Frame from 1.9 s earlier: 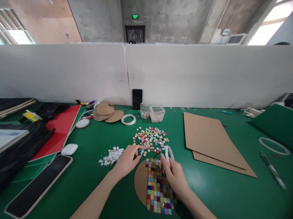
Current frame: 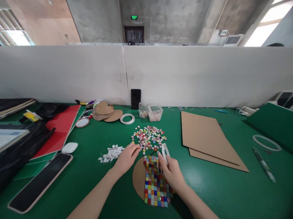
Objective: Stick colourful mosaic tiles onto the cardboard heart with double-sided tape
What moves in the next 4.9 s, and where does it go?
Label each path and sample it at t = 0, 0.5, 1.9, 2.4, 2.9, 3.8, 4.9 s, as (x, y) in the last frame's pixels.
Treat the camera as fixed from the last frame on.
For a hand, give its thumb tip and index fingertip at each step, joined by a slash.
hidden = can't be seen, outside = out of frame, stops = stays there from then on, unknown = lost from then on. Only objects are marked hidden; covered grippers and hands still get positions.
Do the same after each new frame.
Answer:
white double-sided tape roll: (165, 153) (171, 151) (172, 149) stops
cardboard heart with colourful mosaic tiles: (153, 181) (153, 181) (153, 181) (153, 181) (153, 181) (155, 186) (155, 186)
left hand: (139, 148)/(142, 150) (137, 146)/(138, 151) (137, 144)/(138, 143) (140, 148)/(142, 147) (142, 150)/(145, 146) (144, 152)/(147, 155) (149, 157)/(153, 151)
right hand: (159, 155)/(161, 168) (165, 153)/(164, 164) (166, 149)/(162, 153) (167, 148)/(162, 154) (167, 148)/(161, 151) (166, 149)/(161, 155) (168, 147)/(163, 149)

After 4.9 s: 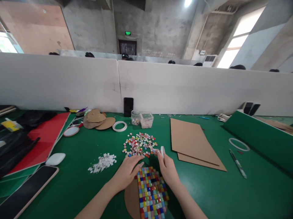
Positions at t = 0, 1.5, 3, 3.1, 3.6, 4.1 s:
white double-sided tape roll: (163, 154) (167, 153) (170, 153) stops
cardboard heart with colourful mosaic tiles: (147, 193) hidden (143, 178) stops
right hand: (159, 153)/(154, 155) (159, 150)/(155, 154) (160, 147)/(157, 149) stops

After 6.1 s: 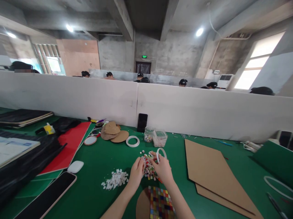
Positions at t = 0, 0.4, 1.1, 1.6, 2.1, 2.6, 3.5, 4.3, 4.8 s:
white double-sided tape roll: (161, 156) (151, 161) (153, 160) (154, 159) (155, 161) (155, 159) (154, 161) (161, 173) (165, 177)
left hand: (144, 157)/(142, 166) (144, 160)/(145, 167) (149, 164)/(149, 170) (149, 164)/(152, 166) (148, 163)/(151, 163) (148, 161)/(150, 163) (148, 162)/(148, 162) (154, 169)/(156, 166) (158, 176)/(161, 175)
right hand: (151, 157)/(151, 155) (146, 158)/(144, 165) (148, 158)/(147, 167) (150, 157)/(148, 166) (149, 159)/(144, 166) (148, 159)/(144, 164) (149, 161)/(144, 163) (155, 171)/(151, 168) (160, 176)/(155, 175)

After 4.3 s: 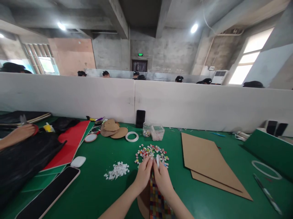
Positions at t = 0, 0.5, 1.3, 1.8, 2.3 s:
white double-sided tape roll: (158, 162) (162, 165) (161, 168) stops
left hand: (152, 158)/(154, 157) (155, 164)/(159, 163) (153, 165)/(157, 166) (155, 166)/(158, 167) (154, 165)/(158, 171)
right hand: (153, 160)/(149, 158) (158, 164)/(153, 164) (155, 169)/(150, 167) stops

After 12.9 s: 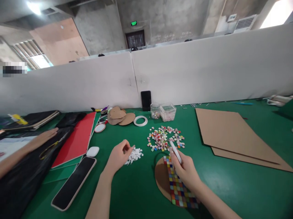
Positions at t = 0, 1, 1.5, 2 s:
left hand: (132, 147)/(128, 152) (132, 147)/(132, 142) stops

